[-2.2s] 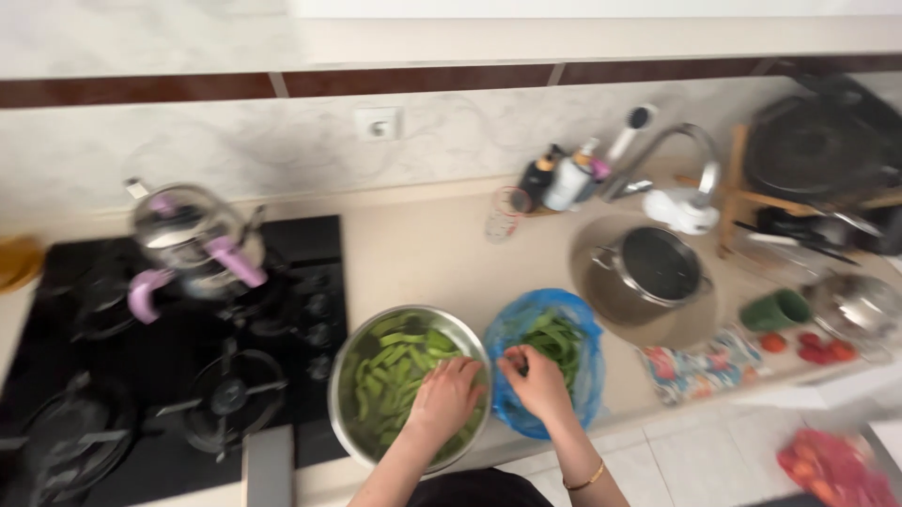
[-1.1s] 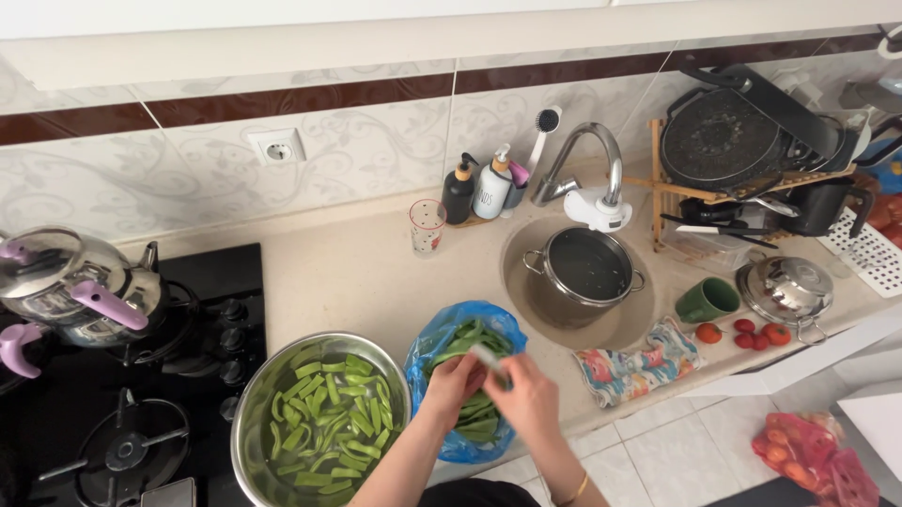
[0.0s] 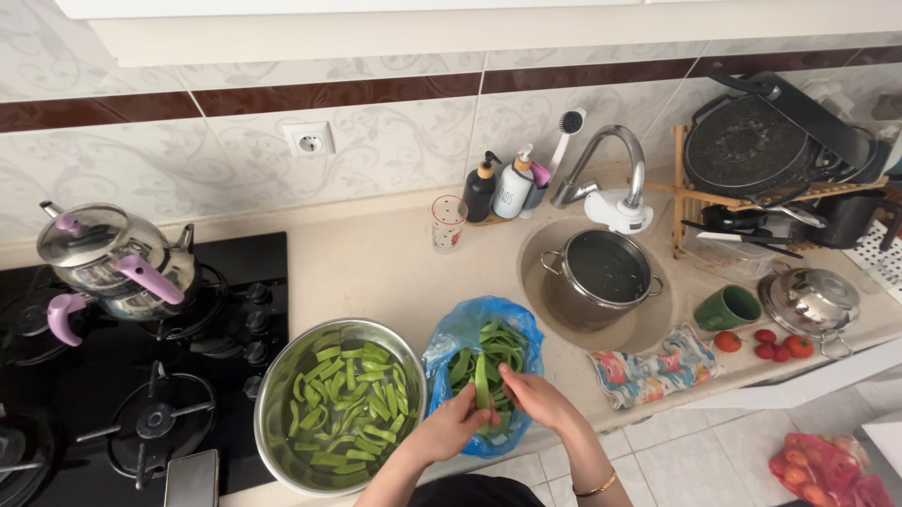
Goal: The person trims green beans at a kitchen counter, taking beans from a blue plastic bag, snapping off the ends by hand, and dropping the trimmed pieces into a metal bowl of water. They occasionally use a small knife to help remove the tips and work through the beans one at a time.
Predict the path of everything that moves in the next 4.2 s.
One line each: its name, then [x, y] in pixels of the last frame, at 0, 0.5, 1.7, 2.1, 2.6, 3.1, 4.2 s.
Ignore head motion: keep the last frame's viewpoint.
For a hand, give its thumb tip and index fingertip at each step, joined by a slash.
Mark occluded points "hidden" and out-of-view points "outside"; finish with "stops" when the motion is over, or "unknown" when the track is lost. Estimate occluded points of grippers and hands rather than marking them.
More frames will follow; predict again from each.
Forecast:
small black-handled knife: hidden hidden [504, 365] [524, 357] [500, 362] hidden [466, 354]
flat green bean: [482, 382] [482, 386] [442, 354] [440, 352] [462, 363] [468, 363] [424, 380]
left hand: [483, 413]/[487, 410] [482, 420]/[492, 415] [438, 371]/[453, 359] [463, 395]/[465, 361] [454, 402]/[457, 361] [457, 404]/[459, 364] [406, 413]/[415, 381]
right hand: [504, 366]/[514, 408] [492, 362]/[497, 391] [493, 378]/[475, 380] [493, 376]/[488, 369] [499, 371]/[494, 382] [492, 371]/[500, 399] [434, 384]/[442, 358]

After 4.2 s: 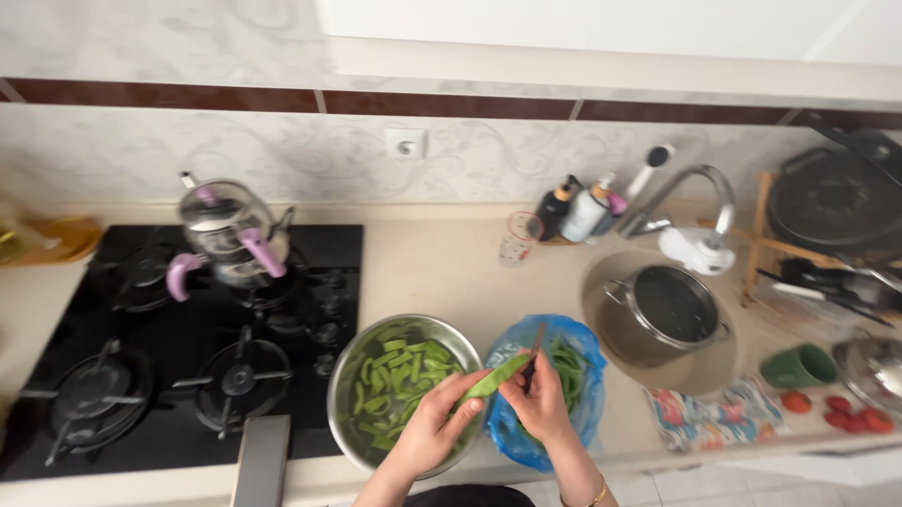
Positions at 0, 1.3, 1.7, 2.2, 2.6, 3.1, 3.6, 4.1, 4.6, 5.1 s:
small black-handled knife: [533, 361] [451, 351] [465, 348] [441, 360] [479, 338] [445, 358] [439, 365] [433, 373] [465, 360] [432, 411]
flat green bean: [495, 377] [424, 378] [445, 367] [438, 372] [450, 368] [437, 379] [430, 383] [427, 385] [436, 377] [372, 371]
left hand: [483, 404]/[491, 376] [413, 414]/[401, 362] [407, 404]/[409, 381] [417, 398]/[415, 371] [424, 398]/[423, 386] [418, 389]/[422, 378] [409, 387]/[419, 368] [385, 356]/[410, 335] [403, 382]/[416, 408] [403, 379]/[400, 386]
right hand: [499, 384]/[508, 360] [441, 377]/[424, 388] [433, 384]/[430, 373] [437, 385]/[424, 380] [458, 381]/[446, 357] [438, 390]/[424, 372] [421, 412]/[414, 397] [450, 396]/[448, 413] [474, 360]/[482, 397] [454, 354]/[442, 395]

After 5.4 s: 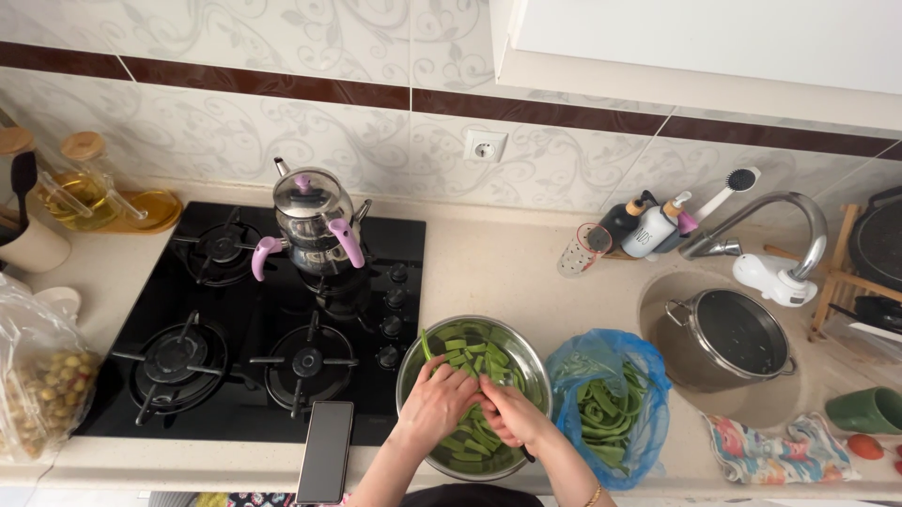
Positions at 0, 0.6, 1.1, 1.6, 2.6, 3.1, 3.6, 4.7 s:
small black-handled knife: [496, 408] [508, 399] [490, 393] [490, 395] [523, 360] [487, 402] [493, 401] [639, 448]
flat green bean: [443, 368] [428, 355] [453, 372] [452, 369] [481, 371] hidden hidden hidden
left hand: [479, 387]/[470, 387] [410, 347]/[430, 370] [416, 351]/[434, 362] [426, 350]/[446, 362] [460, 379]/[466, 395] [466, 383]/[460, 376] [462, 390]/[455, 378] [576, 444]/[581, 436]
right hand: [509, 360]/[503, 398] [515, 358]/[501, 397] [489, 361]/[485, 395] [489, 364]/[491, 400] [508, 361]/[497, 362] [481, 367]/[479, 404] [490, 368]/[482, 407] [627, 449]/[623, 434]

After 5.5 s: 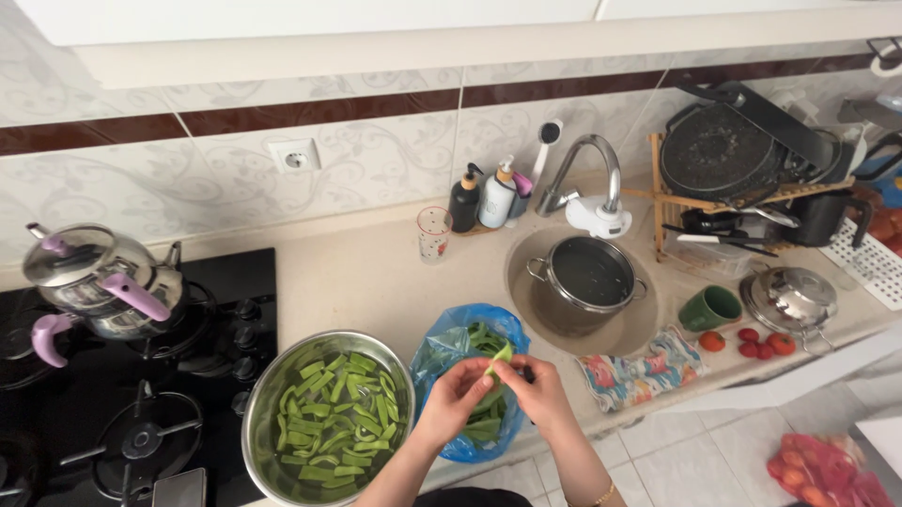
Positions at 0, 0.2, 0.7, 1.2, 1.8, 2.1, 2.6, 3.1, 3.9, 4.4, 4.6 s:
small black-handled knife: [526, 373] [519, 396] [501, 397] [485, 399] [480, 401] [483, 404] [451, 346] [369, 361] [336, 374] [320, 391] [358, 371]
long curved green bean: [499, 359] [492, 371] [468, 368] [403, 376] [400, 371] [411, 362] [422, 361] [359, 369] [320, 380] [322, 391] [346, 379]
left hand: [489, 381]/[493, 366] [473, 381]/[485, 374] [449, 374]/[462, 371] [370, 347]/[384, 338] [375, 348]/[384, 340] [400, 350]/[411, 336] [404, 370]/[416, 358] [335, 383]/[348, 369] [294, 419]/[299, 393] [298, 424]/[302, 386] [316, 425]/[314, 396]
right hand: [501, 369]/[497, 370] [509, 370]/[501, 363] [495, 377]/[495, 396] [484, 365]/[473, 401] [474, 369]/[474, 398] [482, 374]/[478, 404] [422, 371]/[436, 358] [359, 380]/[359, 376] [302, 406]/[324, 351] [321, 411]/[320, 408] [339, 395]/[342, 394]

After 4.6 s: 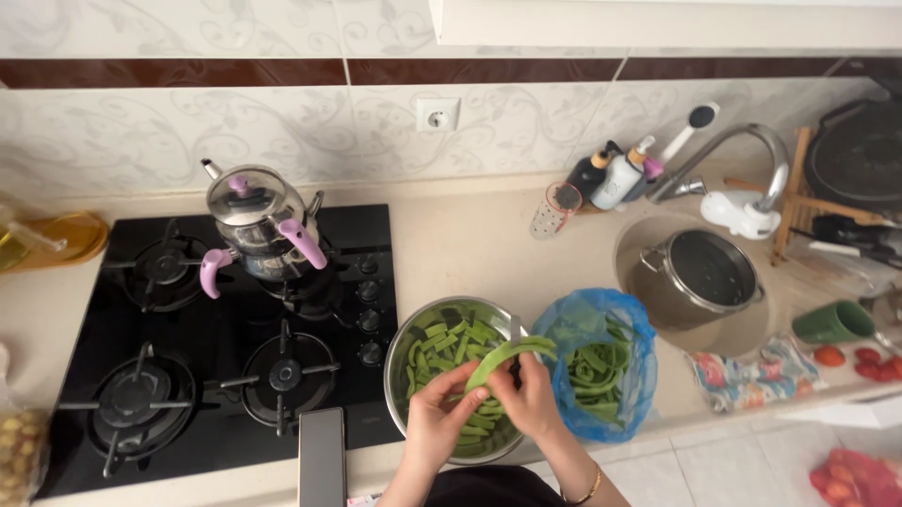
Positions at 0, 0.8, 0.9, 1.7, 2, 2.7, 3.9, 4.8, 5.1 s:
small black-handled knife: [514, 346] [532, 338] [532, 346] [520, 372] [539, 350] [517, 394] [527, 362] [507, 368] [517, 368]
long curved green bean: [507, 353] [532, 353] [533, 350] [512, 381] [518, 373] [452, 390] [492, 370] [482, 377] [484, 377]
left hand: [486, 394]/[478, 366] [505, 397]/[501, 372] [503, 397]/[503, 378] [472, 372]/[478, 350] [483, 381]/[500, 408] [497, 390]/[477, 386] [472, 384]/[483, 403] [475, 385]/[475, 393] [476, 382]/[486, 401]
right hand: [495, 367]/[496, 366] [537, 355]/[518, 368] [514, 383]/[522, 376] [547, 363]/[532, 402] [562, 348]/[560, 382] [501, 359]/[512, 399] [518, 337]/[498, 356] [507, 348]/[509, 383] [491, 366]/[496, 377]

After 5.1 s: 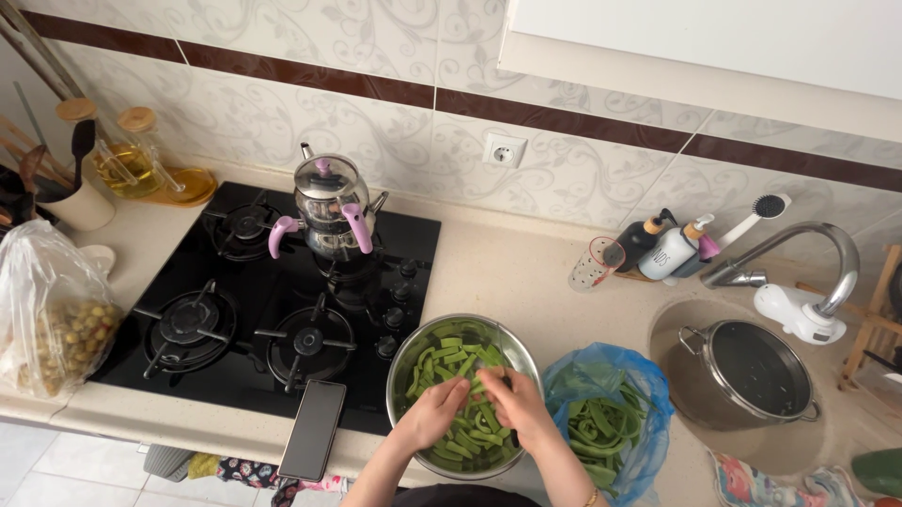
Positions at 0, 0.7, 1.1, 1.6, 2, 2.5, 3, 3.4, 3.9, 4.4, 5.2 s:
small black-handled knife: [507, 384] [475, 379] [494, 414] [600, 419] [627, 447] [648, 444] [652, 432] [648, 426] [610, 448] [615, 437] [622, 419]
wide pale green bean: hidden hidden hidden hidden hidden [609, 423] [600, 372] [594, 387] [572, 366] [592, 404] [589, 410]
left hand: [464, 384]/[469, 406] [463, 386]/[467, 409] [459, 394]/[449, 379] [562, 436]/[567, 424] [559, 429]/[557, 432] [589, 429]/[593, 421] [597, 383]/[601, 377] [584, 387]/[587, 387] [553, 388]/[567, 395] [550, 401]/[563, 417] [557, 410]/[570, 412]
right hand: [482, 374]/[486, 388] [478, 385]/[481, 415] [484, 381]/[480, 416] [577, 429]/[584, 423] [611, 459]/[616, 451] [623, 440]/[625, 430] [630, 432]/[632, 429] [630, 432]/[632, 431] [628, 419]/[606, 444] [630, 423]/[612, 438] [636, 421]/[618, 441]

